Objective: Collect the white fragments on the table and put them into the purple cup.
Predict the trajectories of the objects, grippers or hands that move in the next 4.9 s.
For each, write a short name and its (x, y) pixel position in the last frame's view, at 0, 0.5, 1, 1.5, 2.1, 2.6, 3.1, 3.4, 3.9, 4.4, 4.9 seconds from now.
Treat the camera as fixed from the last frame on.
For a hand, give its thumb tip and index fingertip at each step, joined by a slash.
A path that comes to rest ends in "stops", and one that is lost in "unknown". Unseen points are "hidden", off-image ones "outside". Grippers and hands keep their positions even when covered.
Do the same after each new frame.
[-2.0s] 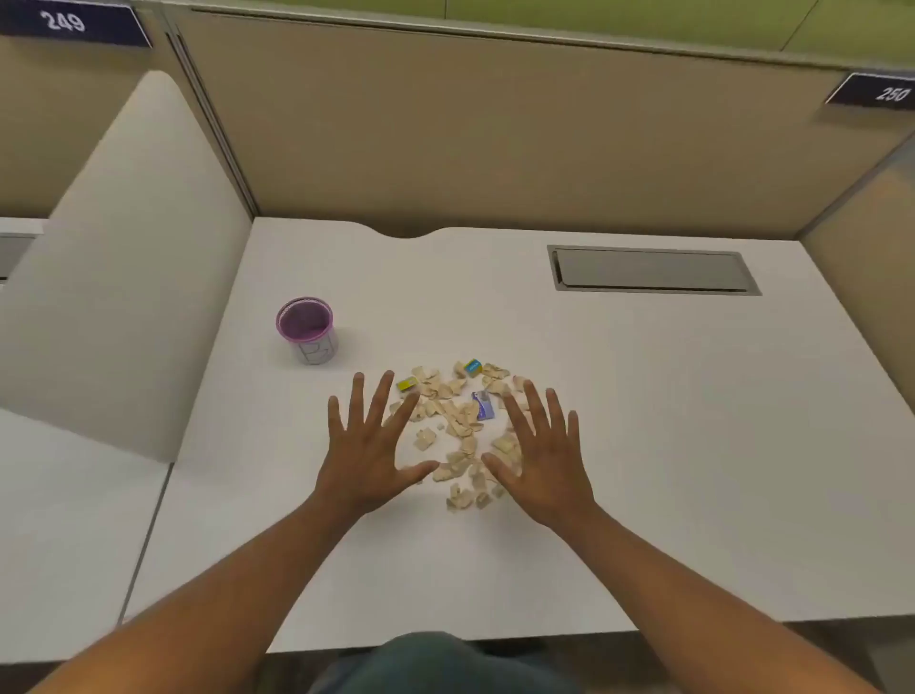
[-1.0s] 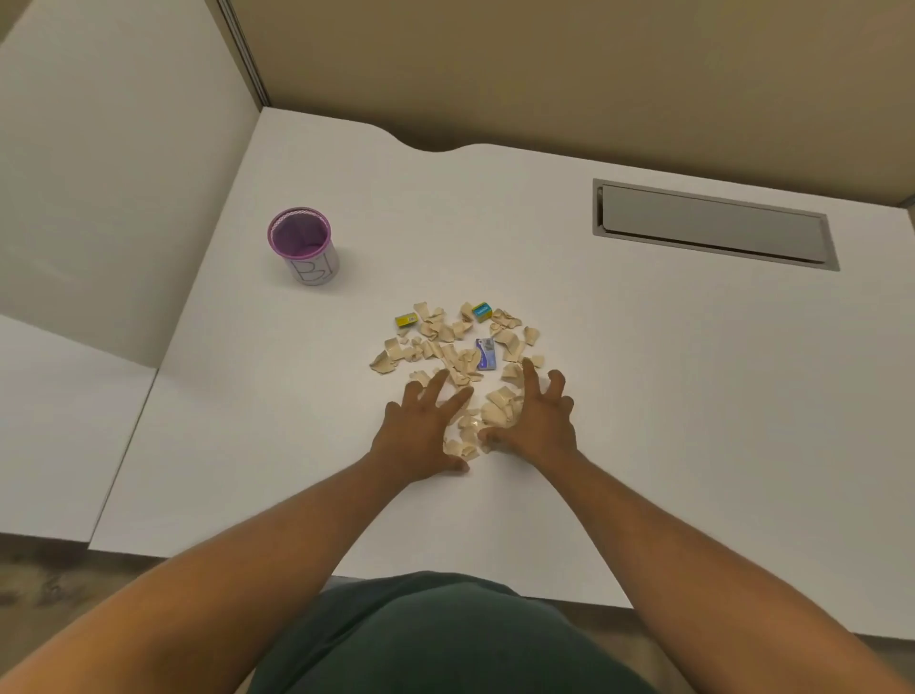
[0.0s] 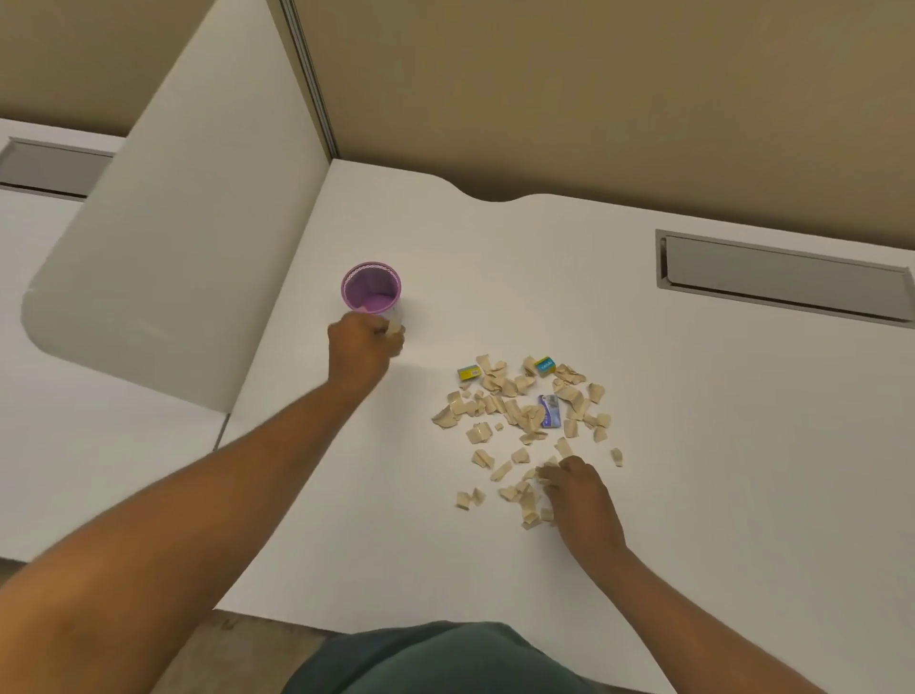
off-white paper fragments: (523, 429) (523, 429) (528, 458) (389, 271) (370, 293) (493, 416) (490, 410) (470, 373) (369, 289) (517, 433) (517, 433)
left hand: (396, 335)/(391, 354) (383, 296)/(381, 286) (402, 390)/(391, 371) (413, 487)/(388, 392) stops
right hand: (559, 489)/(540, 473) (556, 485)/(542, 476) (517, 460)/(514, 450) (383, 289)/(380, 290) (368, 294)/(356, 271) (474, 431)/(482, 367) (507, 414)/(485, 408) (471, 373)/(460, 370) (385, 285)/(365, 282) (421, 230)/(407, 226) (447, 312)/(439, 298)

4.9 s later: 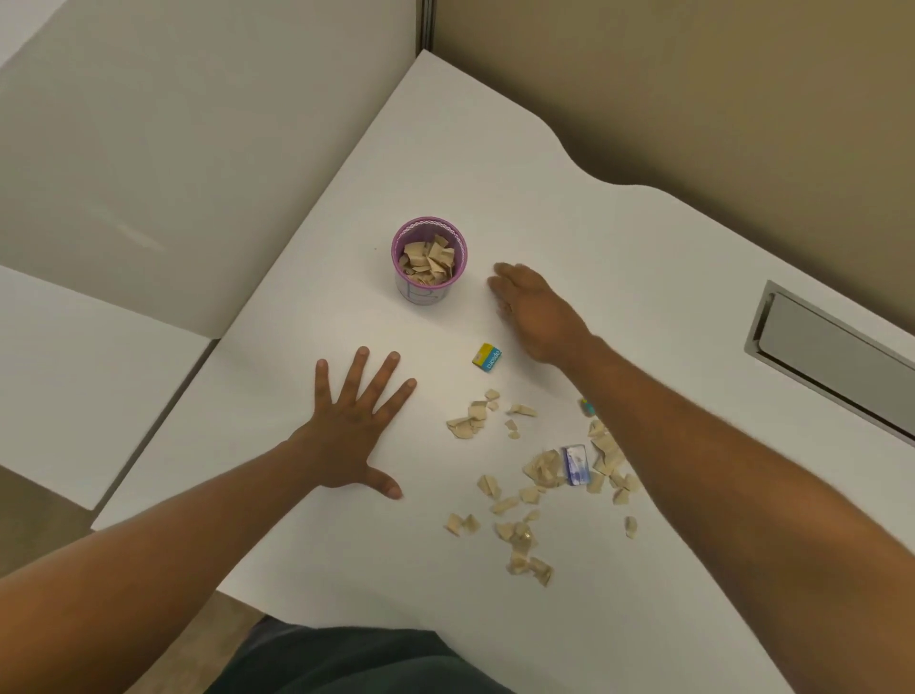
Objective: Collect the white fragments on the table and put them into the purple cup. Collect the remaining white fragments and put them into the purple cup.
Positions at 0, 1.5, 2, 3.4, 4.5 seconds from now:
off-white paper fragments: (540, 475) (525, 512) (517, 512) (520, 497) (413, 265)
left hand: (408, 491)/(405, 376) (495, 576)/(510, 475) (483, 541)/(525, 478) (442, 268)/(427, 247) (413, 510)/(391, 386)
right hand: (504, 303)/(498, 281) (520, 544)/(550, 508) (494, 564)/(534, 485) (538, 533)/(519, 506) (444, 272)/(427, 279)

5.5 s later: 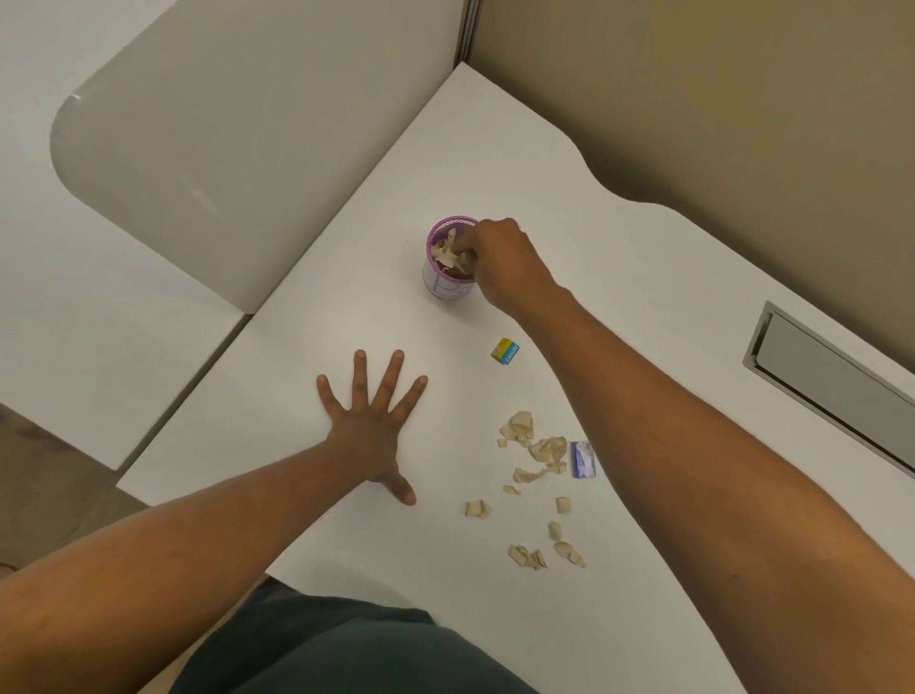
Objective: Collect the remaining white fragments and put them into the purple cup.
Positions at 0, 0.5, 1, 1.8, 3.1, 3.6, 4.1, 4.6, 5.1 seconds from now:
off-white paper fragments: (453, 253) (484, 508) (522, 483) (528, 511) (539, 503) (539, 504) (539, 503) (538, 490) (472, 268)
left hand: (420, 502)/(412, 368) (426, 506)/(417, 371) (425, 520)/(438, 405) (488, 526)/(520, 443) (496, 495)/(498, 494) (491, 324)/(494, 314) (465, 248)/(452, 246) (466, 244)/(476, 239) (432, 481)/(431, 371)
right hand: (480, 260)/(462, 250) (473, 463)/(497, 422) (529, 504)/(535, 459) (527, 552)/(556, 507) (551, 523)/(537, 505) (542, 516)/(539, 506) (533, 503)/(530, 494) (532, 491)/(528, 482) (499, 276)/(490, 264)

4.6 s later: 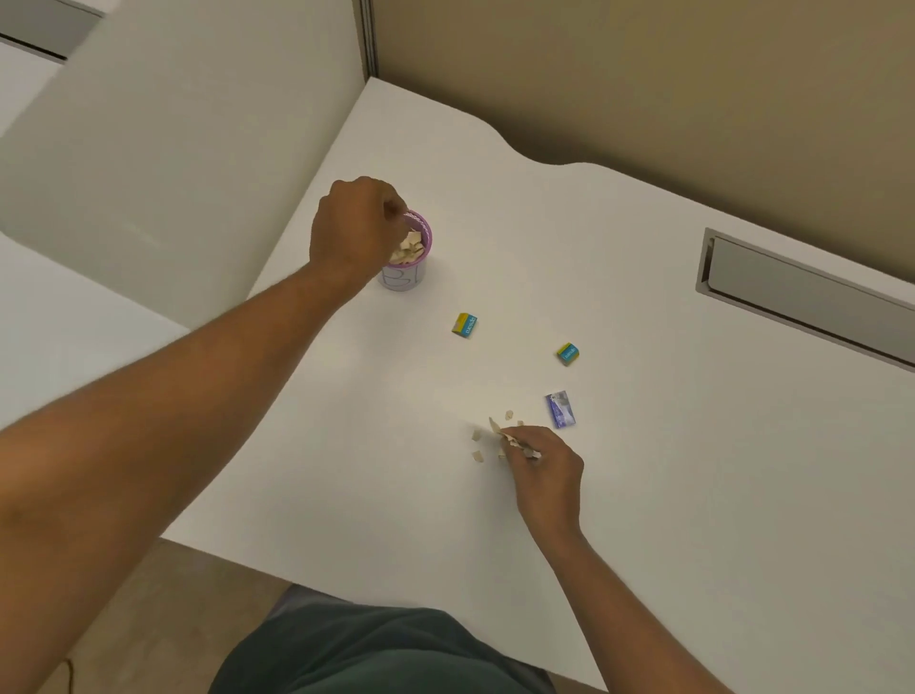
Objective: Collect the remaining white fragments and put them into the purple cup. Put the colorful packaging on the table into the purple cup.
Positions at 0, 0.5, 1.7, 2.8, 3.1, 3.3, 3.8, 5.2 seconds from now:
off-white paper fragments: (515, 441) (399, 244) (517, 444) (496, 432) (500, 435) (489, 434) (486, 423) (396, 244)
left hand: (391, 225)/(401, 221) (416, 457)/(397, 358) (418, 459)/(397, 355) (445, 446)/(424, 388) (444, 496)/(427, 379) stops
right hand: (510, 443)/(503, 435) (428, 248)/(419, 240) (507, 392)/(502, 361) (487, 465)/(494, 421) (483, 470)/(501, 411) (480, 448)/(483, 410) (501, 436)/(488, 437) (435, 242)/(426, 237)

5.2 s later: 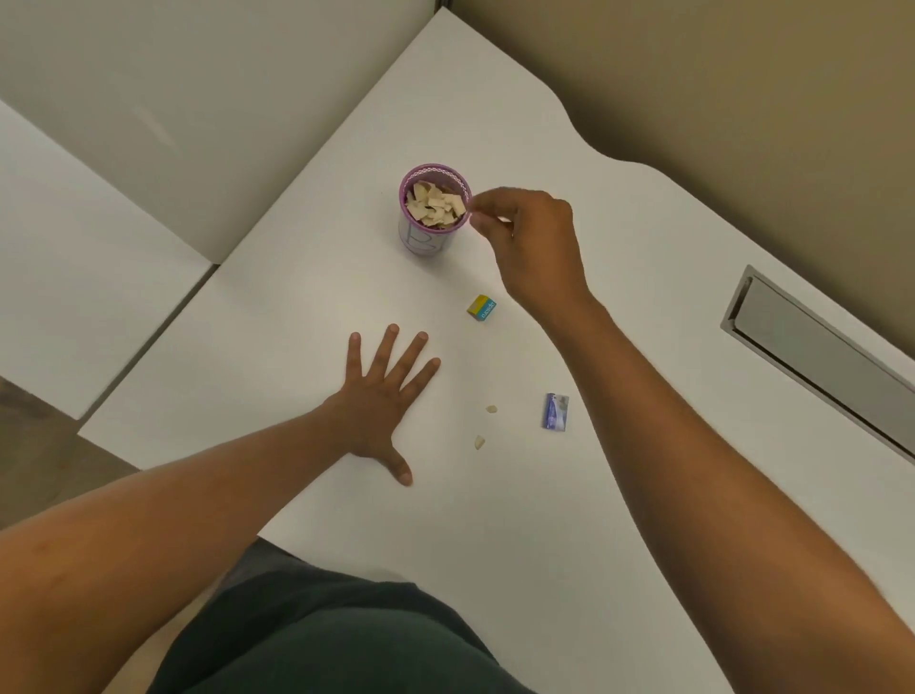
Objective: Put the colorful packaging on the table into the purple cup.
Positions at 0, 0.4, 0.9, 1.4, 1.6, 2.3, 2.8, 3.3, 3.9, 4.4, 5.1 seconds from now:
small yellow and blue packet: (482, 306) (482, 306) (482, 306) (482, 306) (482, 306) (487, 310) (494, 277) (440, 209) (416, 195) stops
small yellow and blue packet: (579, 361) (579, 361) (579, 361) (579, 361) (579, 361) (579, 361) (579, 361) (579, 361) (579, 361) (579, 361) (482, 247)
purple and white packet: (555, 412) (555, 412) (555, 412) (555, 412) (555, 412) (555, 413) (529, 410) (485, 257) (436, 190) (438, 198) (438, 198)
left hand: (419, 479)/(427, 353) (422, 484)/(430, 356) (421, 483)/(429, 354) (417, 482)/(428, 356) (416, 480)/(428, 355) (489, 336)/(480, 313) (486, 286)/(492, 277) (415, 201)/(418, 214) (396, 279)/(405, 276) (411, 376)/(417, 342) (418, 414)/(433, 334)
right hand: (481, 215)/(472, 207) (480, 451)/(482, 418) (479, 434)/(465, 425) (441, 182)/(433, 179) (450, 195)/(433, 194) (544, 433)/(558, 404) (535, 425)/(530, 397) (478, 279)/(486, 254) (447, 197)/(448, 195) (529, 260)/(518, 242) (472, 257)/(489, 224)

